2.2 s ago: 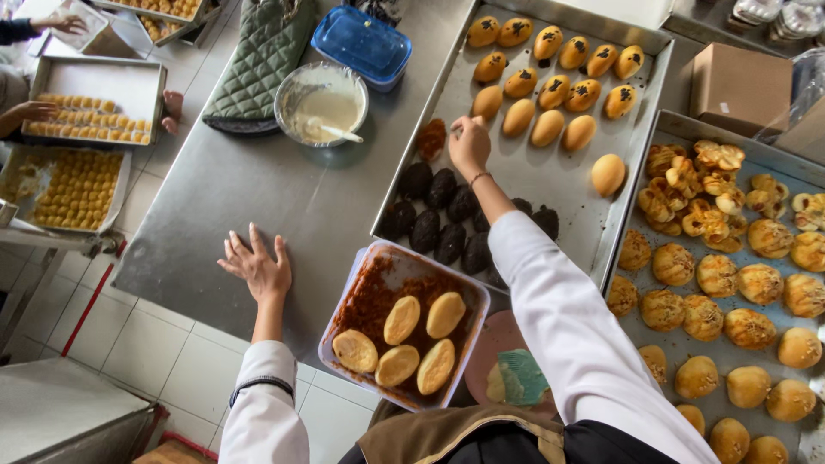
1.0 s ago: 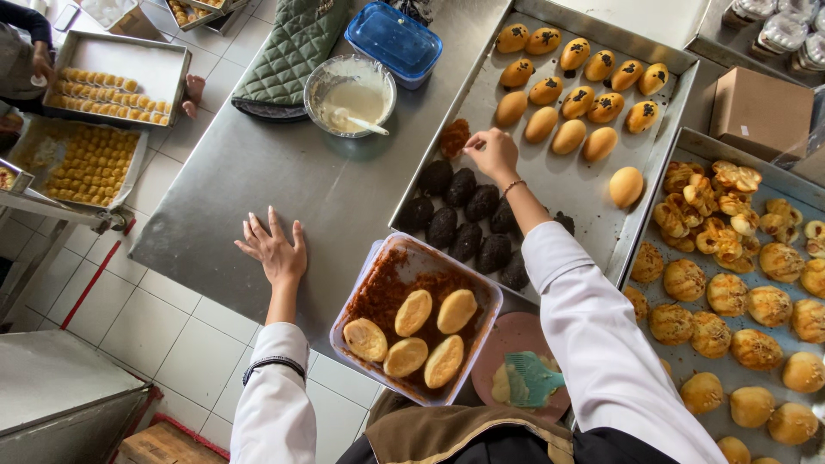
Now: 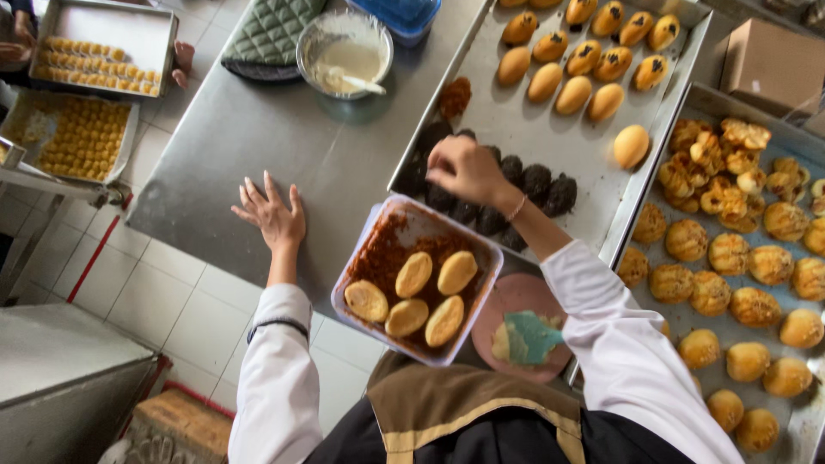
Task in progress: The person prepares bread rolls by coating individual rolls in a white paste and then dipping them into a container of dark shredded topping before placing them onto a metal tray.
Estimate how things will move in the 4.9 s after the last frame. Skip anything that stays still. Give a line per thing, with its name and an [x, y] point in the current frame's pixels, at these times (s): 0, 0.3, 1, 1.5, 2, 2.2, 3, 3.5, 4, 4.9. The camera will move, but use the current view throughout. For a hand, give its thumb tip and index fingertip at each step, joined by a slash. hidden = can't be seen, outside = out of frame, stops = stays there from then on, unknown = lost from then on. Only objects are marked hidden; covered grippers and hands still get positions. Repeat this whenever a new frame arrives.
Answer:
oval bread roll: [414, 275] [404, 273] [403, 258] [387, 247] [402, 248] [402, 243] [412, 245] [403, 248] [387, 240] [410, 224]
right hand: [434, 175]/[440, 171] [421, 281]/[419, 279] [412, 263]/[414, 269] [395, 259]/[399, 264] [388, 236]/[402, 238] [414, 240]/[415, 237] [420, 250]/[418, 249] [421, 253]/[418, 250] [387, 246]/[388, 245] [421, 224]/[402, 221]

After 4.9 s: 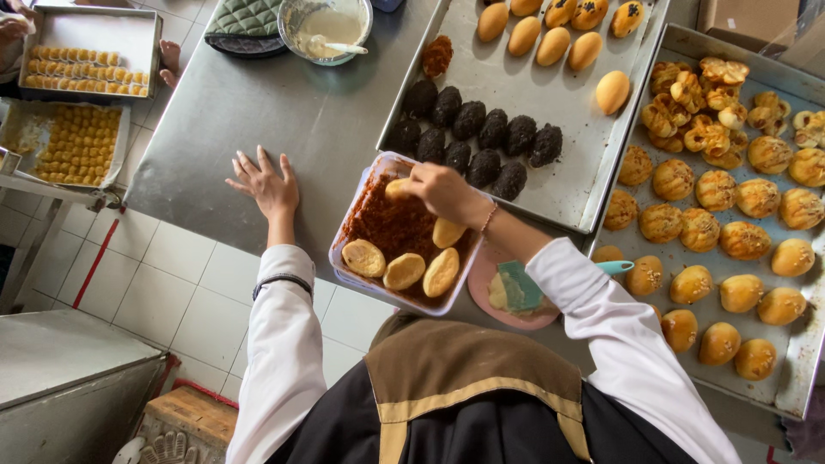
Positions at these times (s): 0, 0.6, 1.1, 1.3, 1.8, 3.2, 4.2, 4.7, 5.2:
oval bread roll: [402, 189] [407, 184] [390, 200] [380, 209] [406, 185] [456, 66] stops
oval bread roll: [449, 229] [449, 229] [449, 229] [449, 229] [449, 229] [442, 213] [413, 211] [392, 229] [384, 221]
right hand: [413, 190]/[394, 189] [426, 179]/[411, 164] [401, 194]/[382, 191] [399, 212]/[380, 205] [420, 187]/[399, 182] [452, 233]/[444, 233] [418, 223]/[415, 223] [391, 239]/[388, 236] [393, 220]/[384, 223]

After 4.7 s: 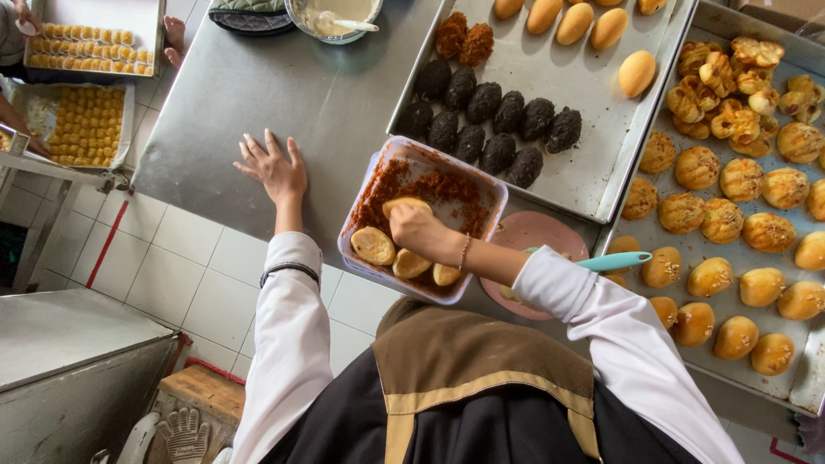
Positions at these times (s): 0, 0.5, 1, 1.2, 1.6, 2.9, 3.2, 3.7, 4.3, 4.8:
oval bread roll: [406, 208] [397, 200] [413, 176] [418, 182] [403, 192] [409, 173] [406, 198] [411, 188] [399, 154] [402, 165]
right hand: [402, 221]/[400, 218] [405, 202]/[396, 205] [435, 182]/[414, 176] [430, 183]/[423, 178] [406, 215]/[406, 204] [420, 183]/[414, 174] [409, 214]/[417, 213] [424, 192]/[410, 187] [422, 154]/[400, 154] [424, 163]/[401, 162]

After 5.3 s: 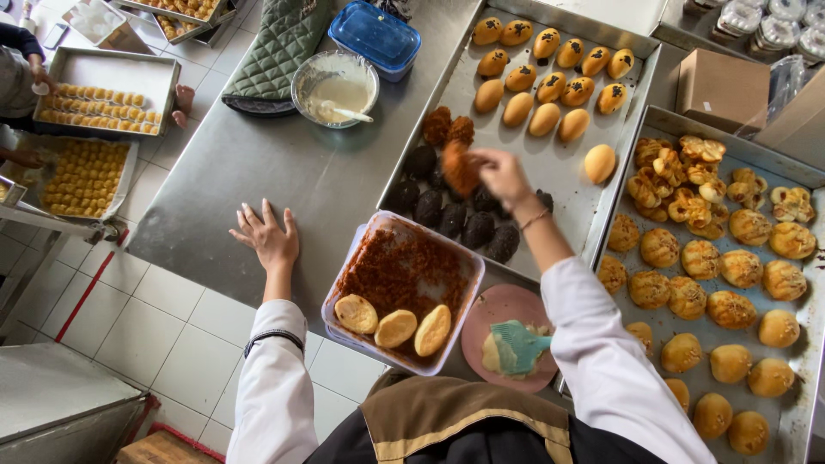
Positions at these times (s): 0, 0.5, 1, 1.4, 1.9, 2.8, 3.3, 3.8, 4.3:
oval bread roll: [459, 168] [489, 150] stops
oval bread roll: [432, 330] [432, 330] [429, 328] [431, 323] [430, 327] [422, 255] [395, 273] [408, 252] [429, 251]
right hand: [477, 172]/[465, 159] [507, 147]/[515, 134] [444, 335]/[441, 336] [438, 330]/[436, 329] [436, 331]/[439, 328] [413, 266]/[414, 265] [391, 275]/[390, 274] [423, 252]/[414, 250] [440, 256]/[437, 252]

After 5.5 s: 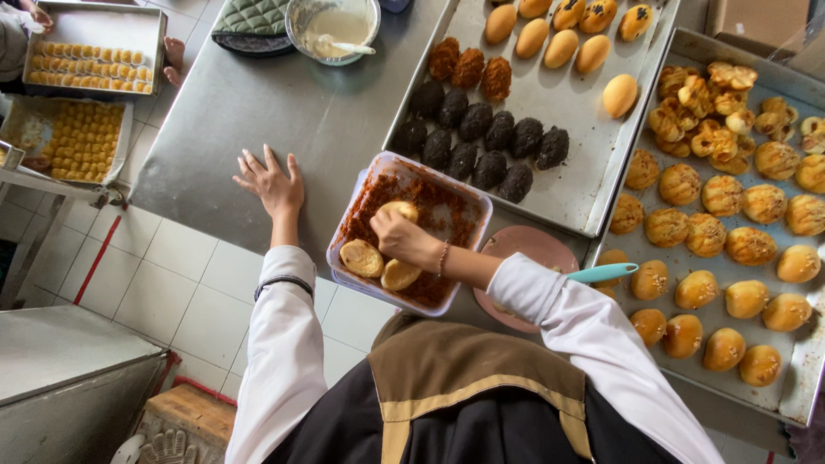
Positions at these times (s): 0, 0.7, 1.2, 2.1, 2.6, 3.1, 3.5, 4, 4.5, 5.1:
oval bread roll: [398, 213] [421, 184] [420, 198] [520, 86] stops
oval bread roll: [401, 273] [401, 273] [401, 273] [401, 273] [402, 273] [401, 271] [409, 201] [401, 213] [408, 217] [411, 224]
right hand: [395, 224]/[398, 225] [429, 193]/[416, 183] [433, 194]/[427, 185] [546, 92]/[547, 84] [413, 274]/[416, 272] [421, 277]/[410, 275] [417, 212]/[416, 209] [398, 226]/[395, 217] [414, 229]/[407, 214] [416, 244]/[417, 238]

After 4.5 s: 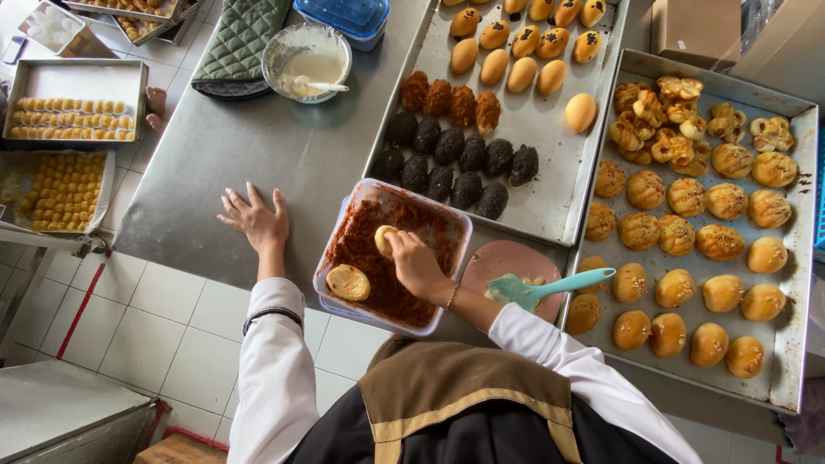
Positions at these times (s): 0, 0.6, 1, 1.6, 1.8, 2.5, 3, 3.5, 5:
oval bread roll: [388, 241] [392, 248] [382, 242] [385, 238] [387, 239] [387, 226] [392, 244] [389, 265] [530, 129]
right hand: [395, 254]/[387, 239] [397, 268]/[398, 262] [393, 238]/[382, 239] [398, 237]/[402, 235] [390, 239]/[392, 240] [394, 221]/[400, 222] [405, 254]/[407, 253] [417, 274]/[412, 275] [537, 128]/[532, 122]

